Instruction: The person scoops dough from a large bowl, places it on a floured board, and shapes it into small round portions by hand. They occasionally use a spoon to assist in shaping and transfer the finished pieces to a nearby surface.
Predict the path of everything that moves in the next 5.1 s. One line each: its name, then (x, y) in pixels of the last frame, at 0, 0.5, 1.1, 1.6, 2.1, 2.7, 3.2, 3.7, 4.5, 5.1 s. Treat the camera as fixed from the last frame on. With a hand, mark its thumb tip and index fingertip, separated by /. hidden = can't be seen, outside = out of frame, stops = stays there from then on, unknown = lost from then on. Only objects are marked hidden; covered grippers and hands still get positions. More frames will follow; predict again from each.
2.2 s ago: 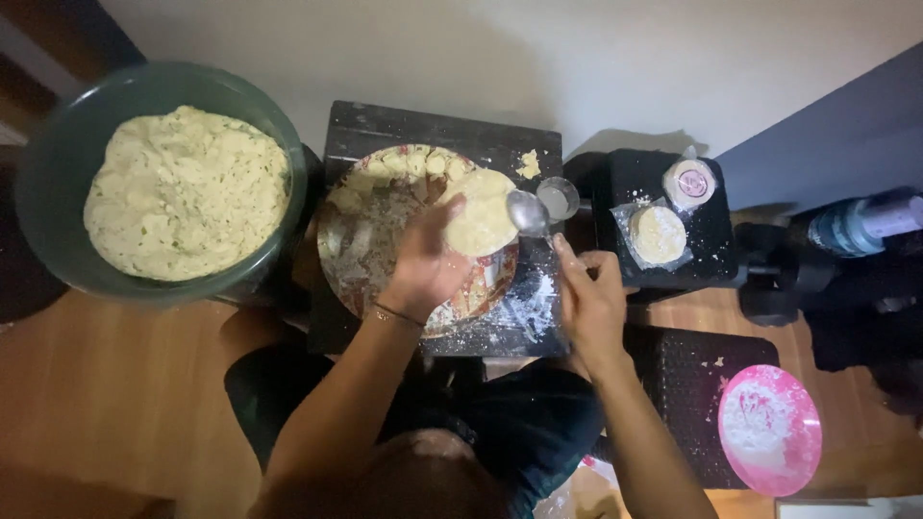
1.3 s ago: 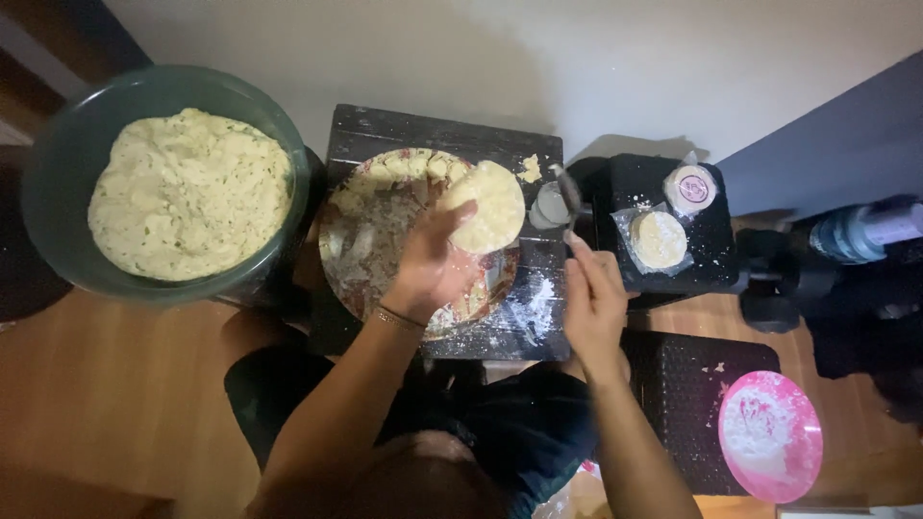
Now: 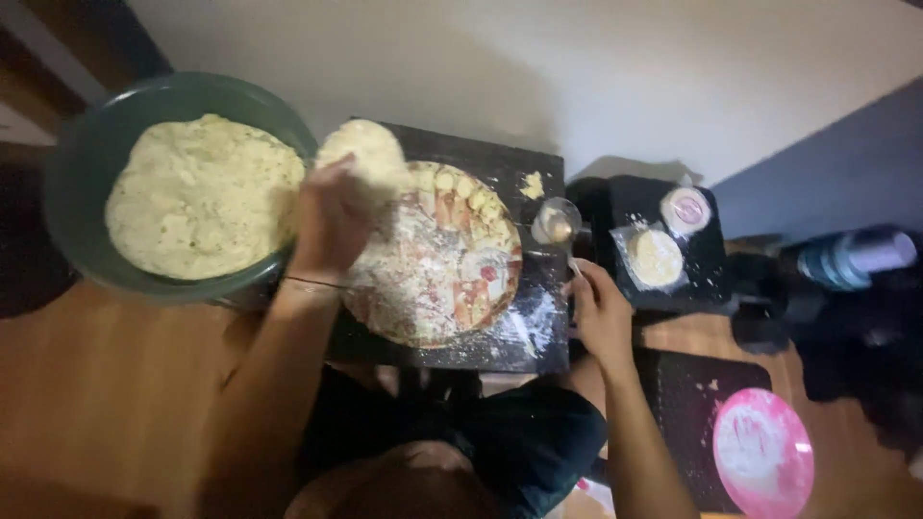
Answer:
metal spoon: (568, 252) (291, 201) (255, 203) (259, 208) (274, 142) stops
round dumpling wrapper: (362, 161) (164, 153) (149, 152) (147, 159) (145, 157) (132, 158) (156, 169) (253, 155) (490, 204) (471, 210)
small lump of dough filling: hidden hidden hidden hidden hidden hidden hidden (431, 245) (523, 286) (521, 257)
left hand: (372, 192)/(350, 160) (184, 170)/(170, 151) (129, 142)/(142, 142) (102, 142)/(131, 140) (90, 133)/(125, 135) (47, 125)/(106, 132) (79, 150)/(137, 142) (231, 162)/(237, 121) (471, 171)/(476, 177) (430, 177)/(455, 181)
right hand: (574, 279)/(566, 264) (322, 219)/(309, 201) (229, 211)/(257, 208) (241, 202)/(271, 203) (255, 254)/(266, 231) (238, 233)/(240, 218) (246, 246)/(246, 231) (425, 218)/(426, 214) (545, 254)/(518, 272) (514, 250)/(517, 244)

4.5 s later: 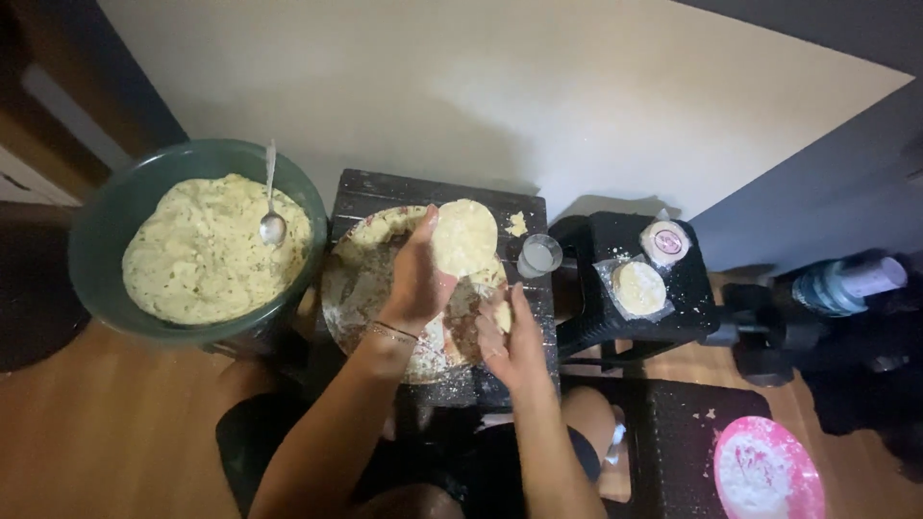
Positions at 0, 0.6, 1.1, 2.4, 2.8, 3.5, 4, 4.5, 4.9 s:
round dumpling wrapper: (464, 238) (446, 244) (455, 263) (483, 270) (476, 279) (484, 291) (482, 298) stops
small lump of dough filling: (502, 314) (495, 285) (471, 273) (487, 269) (478, 277) (485, 289) (482, 295) stops
left hand: (444, 209)/(452, 215) (407, 215)/(433, 219) (449, 237)/(464, 244) (504, 278)/(488, 256) (497, 298)/(472, 280) (510, 308)/(496, 286) (503, 306)/(493, 283) (515, 304)/(505, 296) (504, 306)/(497, 282)
right hand: (521, 284)/(497, 302) (488, 279)/(492, 273) (462, 285)/(476, 245) (493, 285)/(504, 273) (493, 290)/(498, 280) (504, 294)/(509, 284) (499, 295)/(501, 291) (509, 291)/(513, 290) (505, 307)/(504, 292)

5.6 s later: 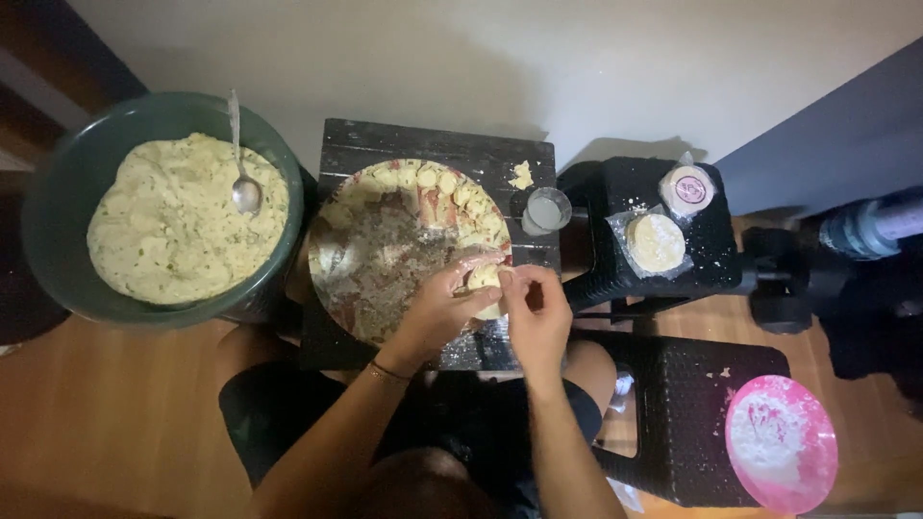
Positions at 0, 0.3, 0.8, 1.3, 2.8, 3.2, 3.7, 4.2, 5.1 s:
round dumpling wrapper: (485, 284) (485, 292) (486, 286) (482, 287) (482, 295) (475, 286) (469, 277) (473, 286) (462, 276)
small lump of dough filling: (485, 280) (485, 286) (486, 280) (482, 282) (482, 293) (475, 285) (469, 277) (473, 286) (462, 276)
left hand: (490, 290)/(480, 264) (504, 289)/(496, 261) (505, 287)/(498, 254) (499, 297)/(498, 267) (525, 331)/(501, 257) (500, 333)/(497, 261) (504, 313)/(492, 245) (502, 326)/(504, 270) (498, 315)/(496, 271)
right hand: (502, 270)/(516, 272) (499, 276)/(512, 280) (508, 288)/(505, 270) (504, 299)/(505, 279) (509, 307)/(525, 295) (495, 284)/(507, 276) (488, 273)/(491, 259) (491, 282)/(472, 272) (483, 281)/(472, 263)

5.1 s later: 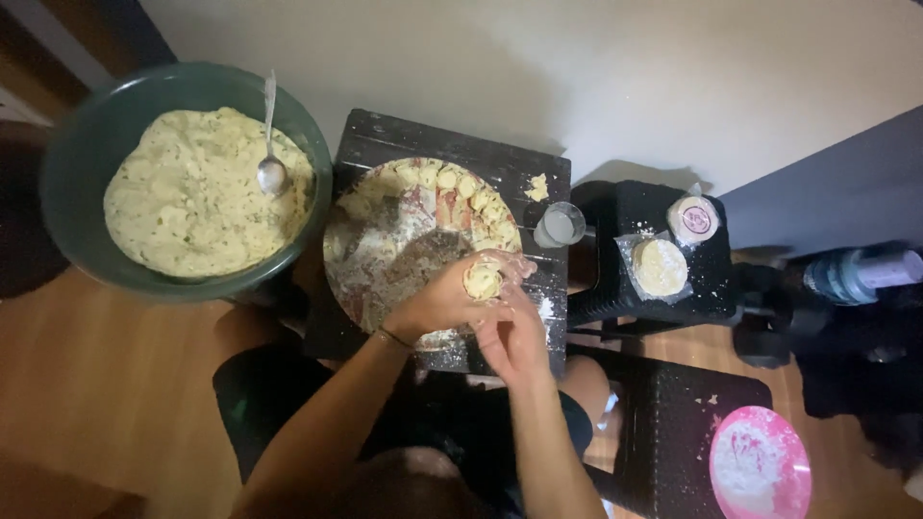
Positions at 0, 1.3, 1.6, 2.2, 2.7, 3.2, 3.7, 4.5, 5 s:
round dumpling wrapper: (483, 280) (487, 288) (489, 307) (491, 308) (474, 290) (486, 293) (478, 290) (476, 286) (513, 258)
small lump of dough filling: (483, 280) (487, 286) (489, 306) (491, 307) (474, 290) (486, 293) (478, 290) (476, 286) (513, 258)
left hand: (517, 321)/(519, 278) (520, 299)/(513, 281) (521, 326)/(517, 298) (514, 324)/(517, 298) (514, 320)/(505, 268) (522, 333)/(519, 283) (520, 312)/(511, 264) (523, 294)/(501, 278) (502, 248)/(491, 257)
right hand: (501, 286)/(491, 268) (475, 299)/(483, 261) (483, 307)/(484, 278) (485, 310)/(483, 287) (507, 314)/(500, 285) (497, 299)/(494, 277) (491, 306)/(492, 286) (475, 306)/(485, 288) (505, 270)/(520, 253)

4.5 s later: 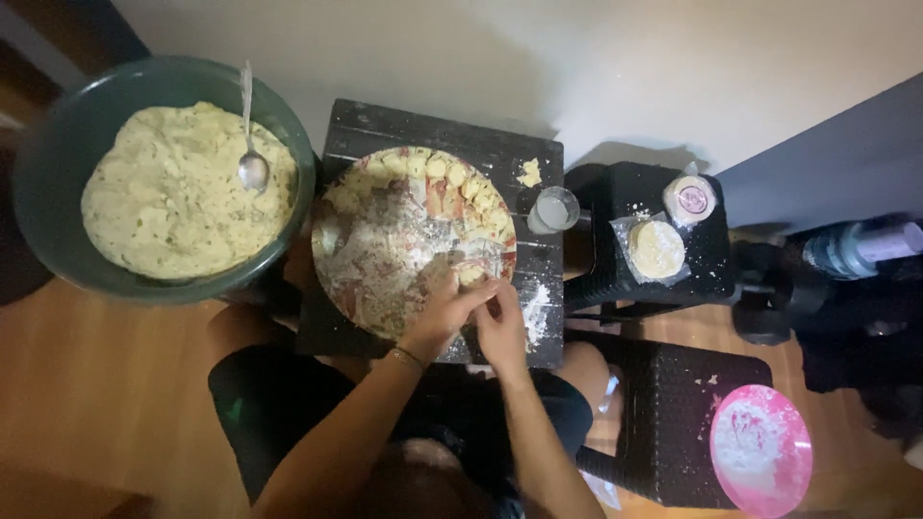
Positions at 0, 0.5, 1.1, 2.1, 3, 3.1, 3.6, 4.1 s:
round dumpling wrapper: (470, 274) (507, 244) (505, 236) stops
small lump of dough filling: (470, 274) (507, 244) (505, 236) stops
left hand: (516, 280)/(494, 265) (495, 234)/(485, 243) (475, 216)/(481, 222) (348, 179)/(414, 192) (460, 306)/(471, 310) (457, 305)/(468, 302) (419, 295)/(434, 293) (435, 286)/(442, 283)
right hand: (470, 295)/(480, 275) (500, 256)/(515, 238) (498, 251)/(513, 219) (417, 250)/(436, 231) (564, 276)/(566, 264) (618, 271)/(621, 265) (672, 240)/(674, 242) (684, 240)/(685, 249)

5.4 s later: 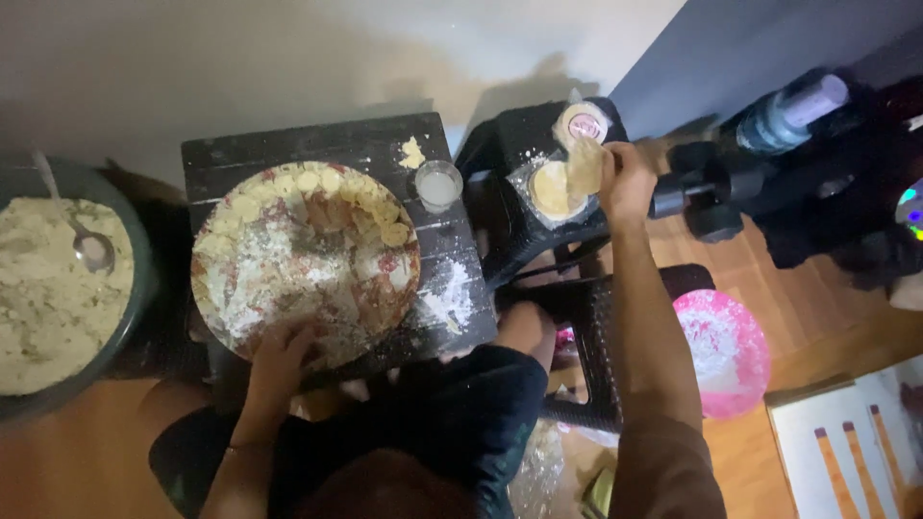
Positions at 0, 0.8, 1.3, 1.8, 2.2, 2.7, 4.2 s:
metal spoon: (71, 219) (71, 219) (71, 219) (71, 219) (71, 219) (71, 219) (52, 194)
round dumpling wrapper: (584, 167) (392, 280) (319, 265) (311, 282) (318, 283) (367, 263) outside
round dumpling wrapper: hidden hidden hidden hidden (344, 289) (342, 316) (340, 313)
left hand: (313, 323)/(318, 318) (362, 267)/(361, 257) (295, 276)/(291, 256) (291, 280)/(291, 271) (290, 279)/(302, 273) (304, 302)/(294, 291) outside
right hand: (604, 151)/(604, 150) (416, 266)/(419, 245) (319, 291)/(329, 263) (307, 299)/(318, 273) (335, 278)/(331, 274) (384, 239)/(386, 241) (98, 254)/(65, 231)

